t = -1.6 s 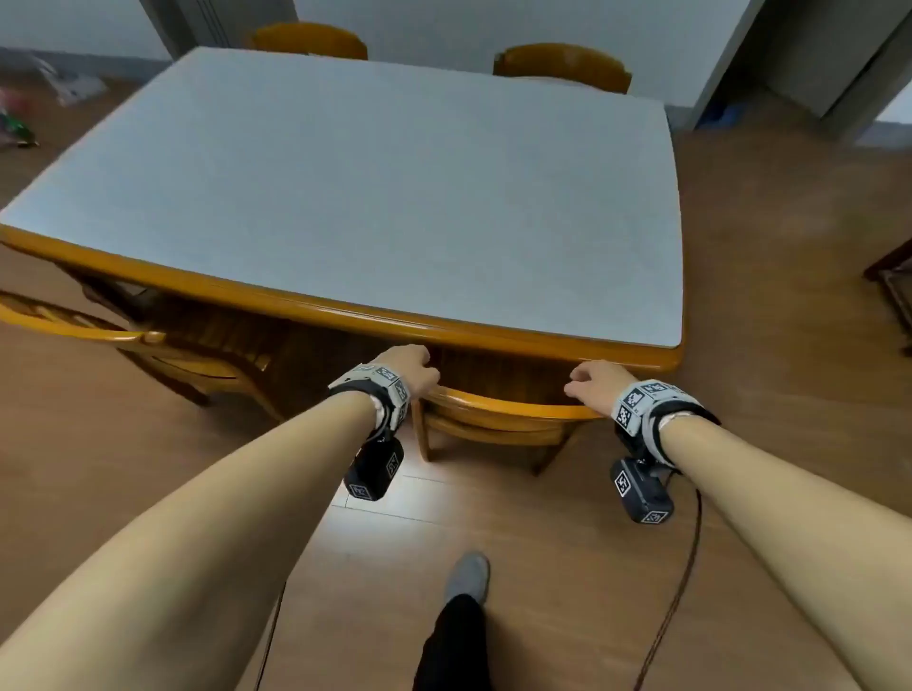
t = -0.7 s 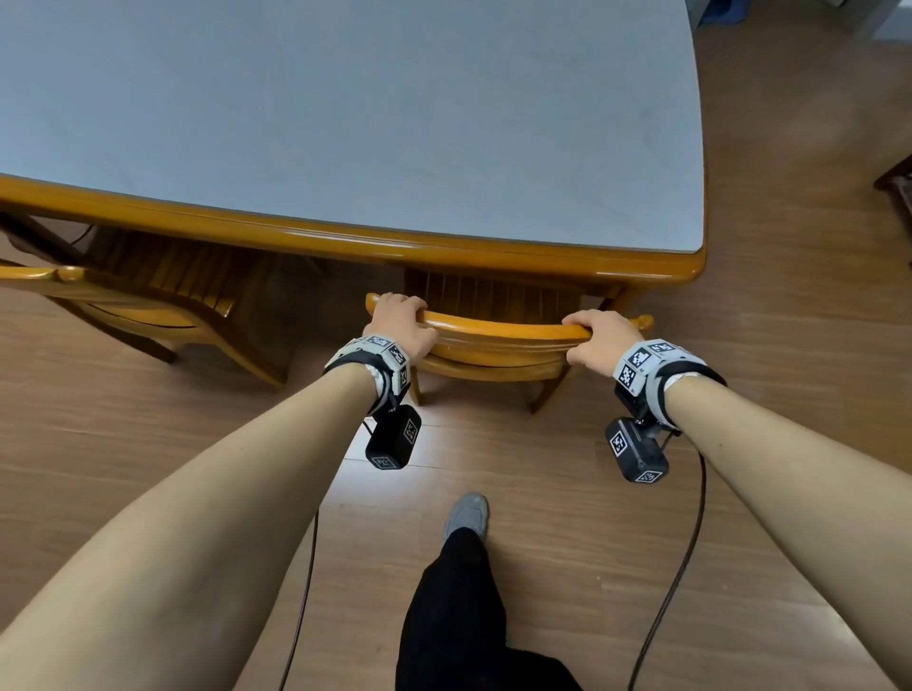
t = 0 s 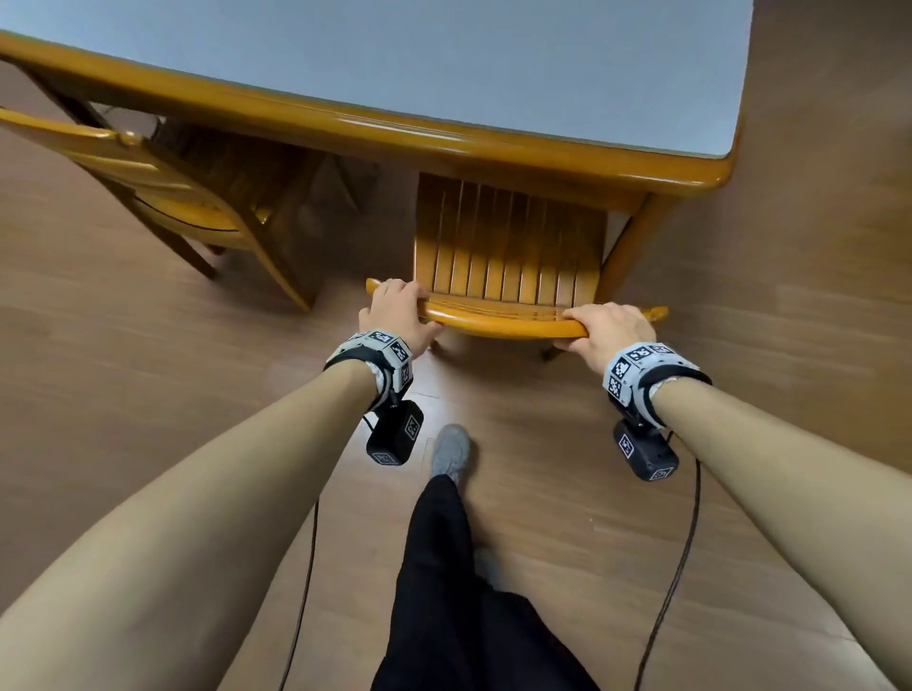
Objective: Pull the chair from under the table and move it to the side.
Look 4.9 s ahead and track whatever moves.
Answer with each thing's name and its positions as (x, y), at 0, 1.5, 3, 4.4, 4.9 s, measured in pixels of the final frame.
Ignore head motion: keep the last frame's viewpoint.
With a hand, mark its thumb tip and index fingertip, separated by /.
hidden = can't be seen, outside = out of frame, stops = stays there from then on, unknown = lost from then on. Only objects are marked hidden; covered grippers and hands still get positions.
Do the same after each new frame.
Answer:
wooden slatted chair: (507, 278) (585, 464) (737, 556) (712, 538) (731, 514)
left hand: (441, 321)/(426, 297) outside outside outside outside
right hand: (558, 335)/(565, 331) (875, 673)/(835, 639) outside outside outside

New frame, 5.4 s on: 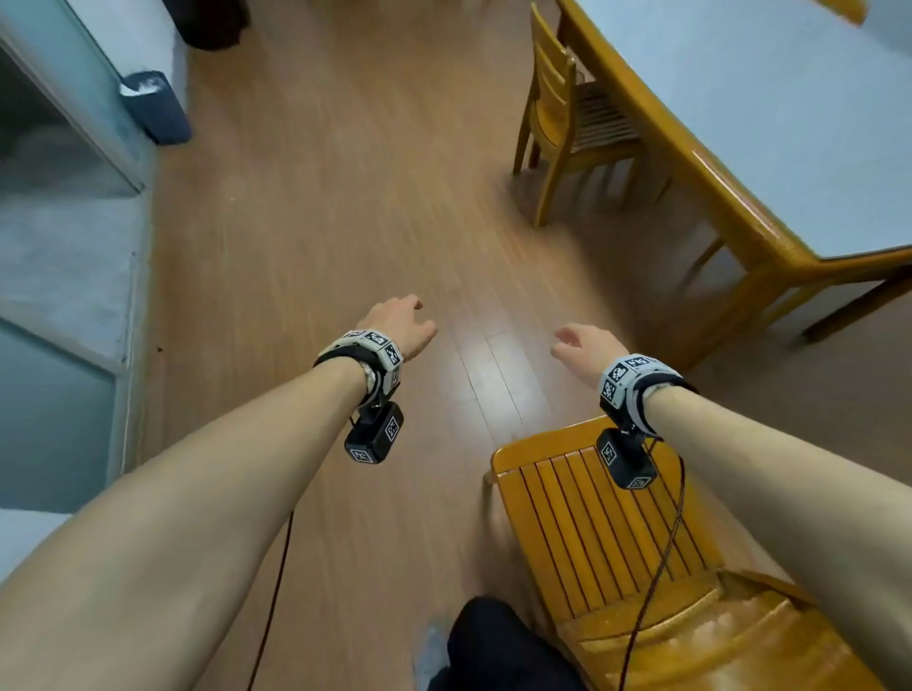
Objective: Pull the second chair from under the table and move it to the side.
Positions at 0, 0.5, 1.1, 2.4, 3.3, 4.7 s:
wooden slatted chair: (577, 125) (577, 125) (577, 125) (562, 155) (491, 163) (408, 161)
left hand: (428, 323)/(417, 302) (418, 112)/(413, 107) outside (518, 27)/(527, 29) (408, 35)/(421, 37) (294, 61)/(308, 61)
right hand: (555, 348)/(556, 333) (527, 154)/(535, 154) (544, 31)/(556, 35) (531, 50)/(544, 59) (402, 60)/(419, 74) (313, 86)/(326, 91)

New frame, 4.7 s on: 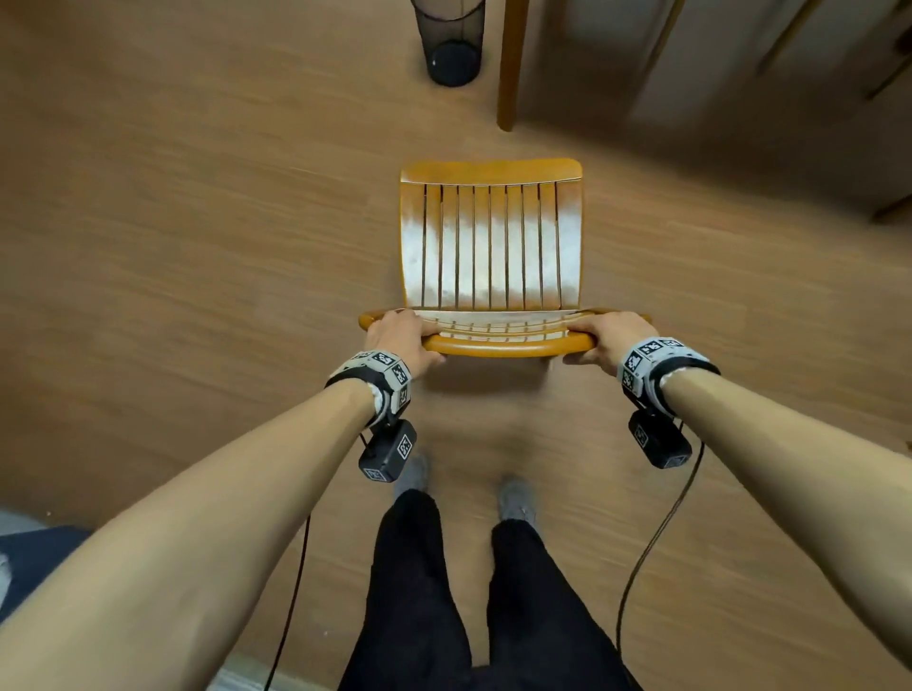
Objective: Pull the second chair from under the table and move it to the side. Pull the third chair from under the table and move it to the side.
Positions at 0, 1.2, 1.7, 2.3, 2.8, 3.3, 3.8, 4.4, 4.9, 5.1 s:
wooden slatted chair: (493, 268) (562, 331) (562, 331) (562, 331) hidden hidden hidden hidden hidden hidden
left hand: (446, 354)/(440, 325) (129, 30)/(148, 58) outside outside outside outside outside outside outside outside
right hand: (563, 360)/(566, 341) (319, 77)/(327, 70) outside outside outside outside outside outside outside outside

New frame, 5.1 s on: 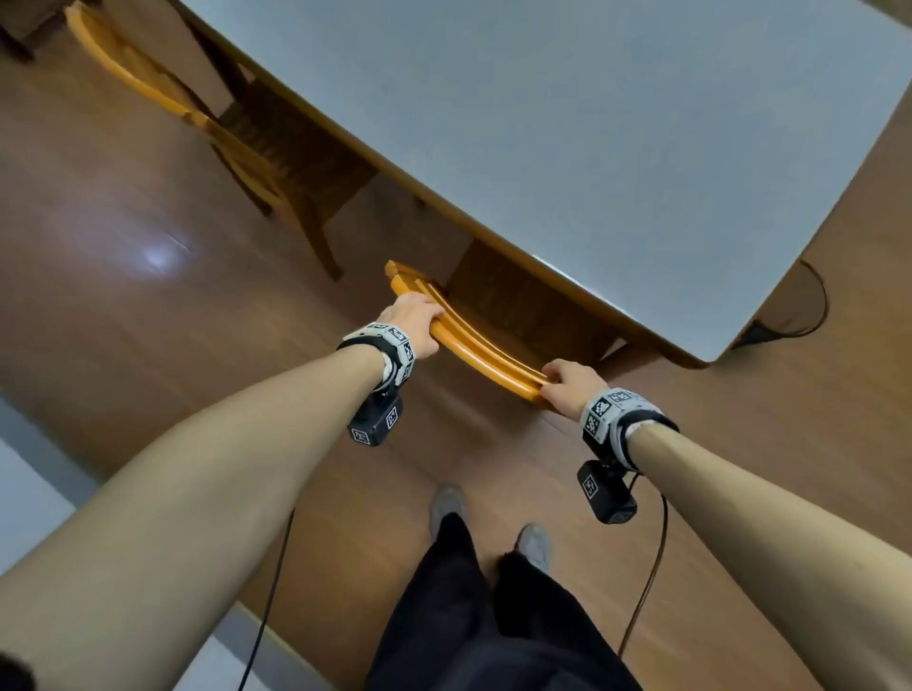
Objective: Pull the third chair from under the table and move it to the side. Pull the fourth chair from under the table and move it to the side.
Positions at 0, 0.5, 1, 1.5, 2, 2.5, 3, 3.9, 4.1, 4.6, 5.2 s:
wooden slatted chair: (506, 331) (511, 327) (502, 344) (493, 412) (513, 473) (536, 498) (568, 520) (580, 484) stops
left hand: (434, 342)/(442, 310) (440, 349)/(449, 323) (458, 440)/(451, 405) (556, 618)/(524, 584) outside outside outside outside outside outside outside
right hand: (545, 388)/(544, 369) (525, 403)/(533, 386) (549, 469)/(559, 456) (641, 575)/(626, 543) (749, 644)/(735, 630) (845, 623)/(829, 611) outside/(891, 558) outside/(882, 629) outside outside (404, 562)/(387, 518)

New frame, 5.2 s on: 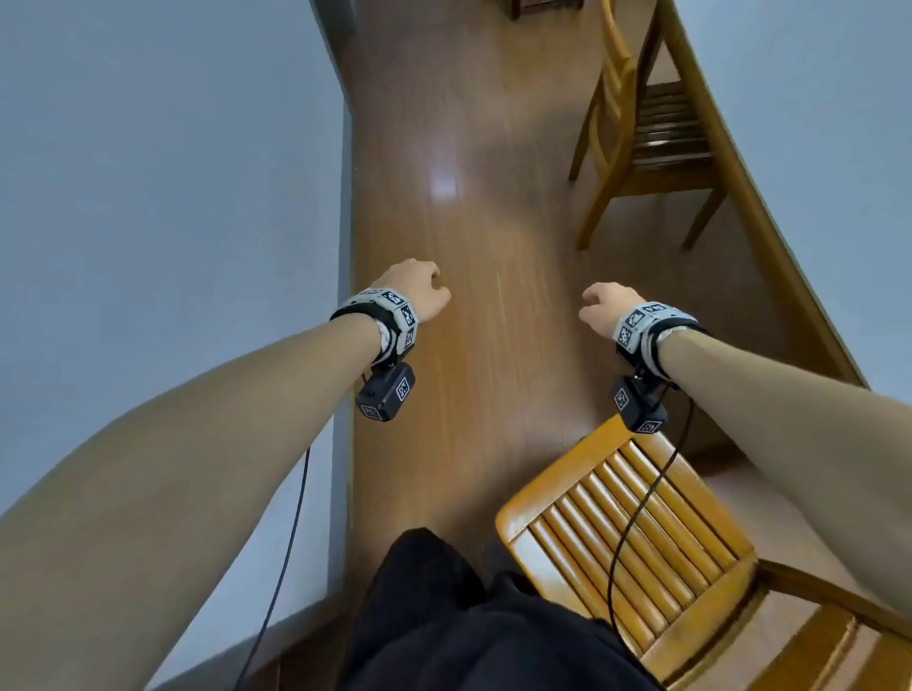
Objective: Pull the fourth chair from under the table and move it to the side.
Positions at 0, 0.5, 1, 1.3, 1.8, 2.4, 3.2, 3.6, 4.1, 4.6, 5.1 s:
wooden slatted chair: (644, 131) (644, 131) (644, 131) (644, 131) (634, 144) (626, 162) (576, 164) (518, 148) (481, 110) (475, 98) (471, 93)
left hand: (442, 286)/(436, 270) (438, 111)/(440, 110) (506, 8)/(510, 11) outside outside (596, 13)/(613, 22) outside/(550, 10) outside outside outside outside
right hand: (586, 311)/(586, 295) (543, 165)/(554, 163) (580, 67)/(593, 70) (614, 28)/(626, 29) (617, 44)/(641, 50) (603, 41)/(616, 57) (498, 24)/(506, 39) outside/(472, 14) outside outside outside

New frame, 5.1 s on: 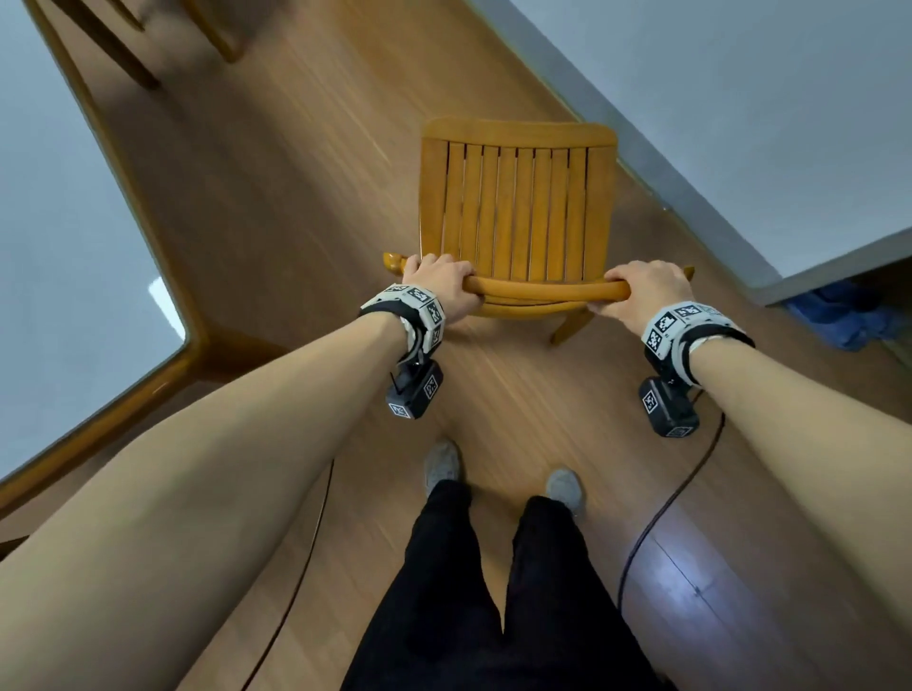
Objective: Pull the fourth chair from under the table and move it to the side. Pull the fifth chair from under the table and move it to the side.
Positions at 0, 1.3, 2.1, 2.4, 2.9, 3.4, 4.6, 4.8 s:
wooden slatted chair: (516, 235) (503, 74) outside outside outside (519, 7) (474, 13) (474, 13)
left hand: (482, 296)/(474, 280) (445, 14)/(445, 14) outside outside outside outside outside outside
right hand: (582, 301)/(601, 299) (558, 55)/(574, 63) outside outside outside (480, 7)/(488, 6) outside outside

